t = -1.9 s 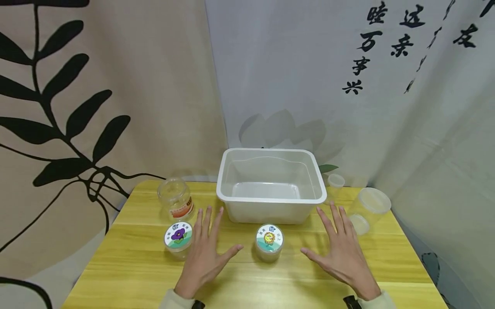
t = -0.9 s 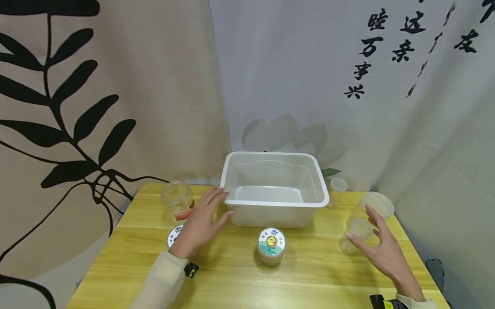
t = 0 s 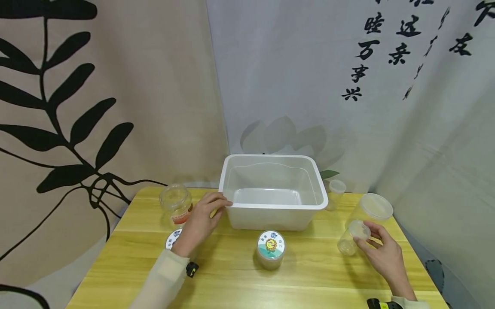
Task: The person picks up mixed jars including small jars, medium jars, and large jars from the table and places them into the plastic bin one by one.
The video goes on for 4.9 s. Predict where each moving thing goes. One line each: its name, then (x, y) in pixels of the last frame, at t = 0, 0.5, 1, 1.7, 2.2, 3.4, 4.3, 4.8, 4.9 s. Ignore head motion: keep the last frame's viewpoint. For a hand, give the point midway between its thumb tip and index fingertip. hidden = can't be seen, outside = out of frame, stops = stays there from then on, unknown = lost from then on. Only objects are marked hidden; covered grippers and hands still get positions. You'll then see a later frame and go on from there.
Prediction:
small clear plastic jar with translucent lid: (353, 237) (353, 237) (354, 228) (358, 201) (340, 179) (306, 190) (292, 194) stops
right hand: (353, 228) (352, 228) (355, 217) (361, 194) (342, 170) (309, 170) (332, 183) (354, 188) (357, 189)

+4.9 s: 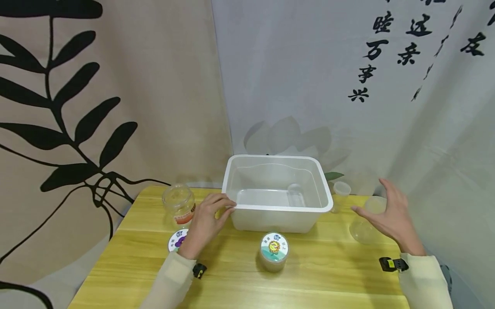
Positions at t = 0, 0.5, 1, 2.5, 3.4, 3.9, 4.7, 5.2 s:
large clear plastic jar with translucent lid: (370, 220) (370, 220) (374, 220) (375, 210) (370, 190) (360, 176) (318, 165) (303, 169)
right hand: (363, 192) (375, 198) (378, 209) (375, 203) (370, 185) (359, 168) (314, 159) (300, 161)

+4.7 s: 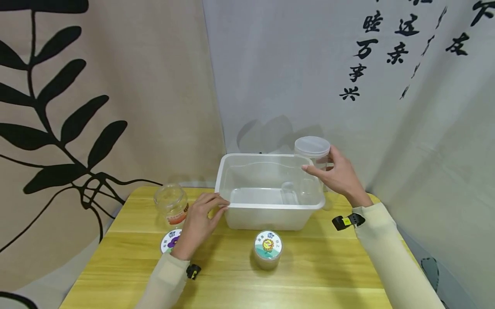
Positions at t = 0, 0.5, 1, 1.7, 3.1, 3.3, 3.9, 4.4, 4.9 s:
large clear plastic jar with translucent lid: (310, 164) (296, 168) (244, 194) stops
right hand: (306, 158) (292, 159) (293, 160) (310, 168) (328, 181) (328, 183) (327, 188) (329, 189) (332, 188)

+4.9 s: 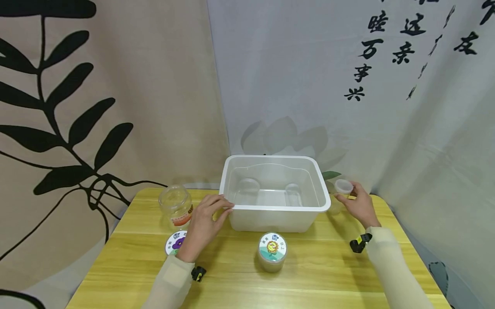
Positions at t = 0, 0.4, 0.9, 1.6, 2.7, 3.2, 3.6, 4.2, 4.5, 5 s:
small clear plastic jar with translucent lid: (340, 195) (342, 193) (346, 189) (351, 183) (335, 170) (319, 169) (308, 170) (261, 196) stops
right hand: (336, 188) (339, 186) (344, 182) (351, 175) (332, 162) (314, 161) (301, 162) (289, 167) (292, 167) (289, 177)

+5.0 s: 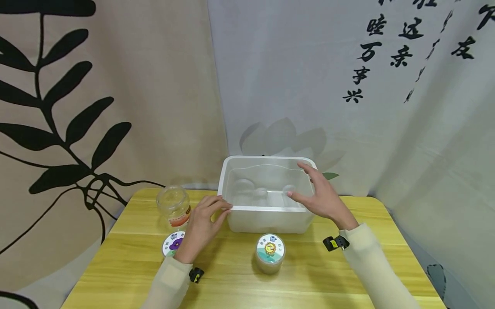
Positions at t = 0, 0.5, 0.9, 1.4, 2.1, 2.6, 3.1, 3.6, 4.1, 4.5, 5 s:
clear jar with cartoon lion lid: (270, 252) (270, 252) (270, 252) (270, 252) (270, 252) (270, 252) (270, 252) (269, 253) (267, 252) (264, 251) (266, 242)
right hand: (288, 177) (286, 191) (281, 206) (274, 223) (268, 240) (264, 243) (261, 248) (260, 249) (257, 248) (254, 248) (256, 239)

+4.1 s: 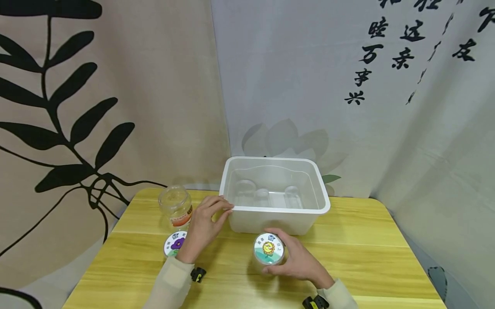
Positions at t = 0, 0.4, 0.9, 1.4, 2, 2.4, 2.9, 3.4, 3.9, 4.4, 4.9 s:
clear jar with cartoon lion lid: (268, 252) (266, 251) (268, 241) (278, 222) (288, 194) (291, 184) (281, 196) stops
right hand: (259, 249) (256, 248) (258, 239) (269, 218) (281, 188) (282, 176) (284, 171) (285, 176) (284, 188) (287, 200) (298, 212)

